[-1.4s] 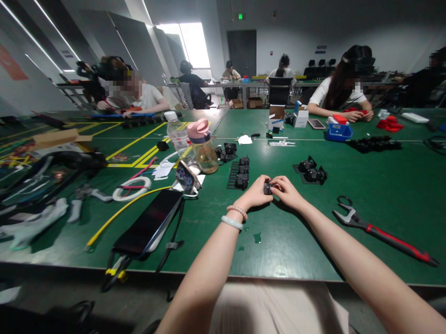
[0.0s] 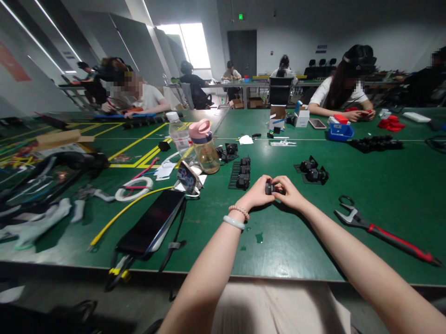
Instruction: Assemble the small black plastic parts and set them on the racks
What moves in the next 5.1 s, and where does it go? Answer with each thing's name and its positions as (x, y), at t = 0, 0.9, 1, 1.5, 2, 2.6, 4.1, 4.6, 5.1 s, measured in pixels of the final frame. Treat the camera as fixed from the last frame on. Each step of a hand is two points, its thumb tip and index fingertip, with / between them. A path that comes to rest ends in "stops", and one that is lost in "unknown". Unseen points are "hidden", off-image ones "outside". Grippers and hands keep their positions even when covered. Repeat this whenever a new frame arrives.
right hand: (275, 195)/(272, 185) (274, 192)/(271, 185) (274, 191)/(271, 185) (274, 190)/(271, 185) (274, 189)/(271, 186) (274, 187)/(271, 186) (274, 185)/(271, 187) (274, 189)/(272, 182) (277, 195)/(272, 184)

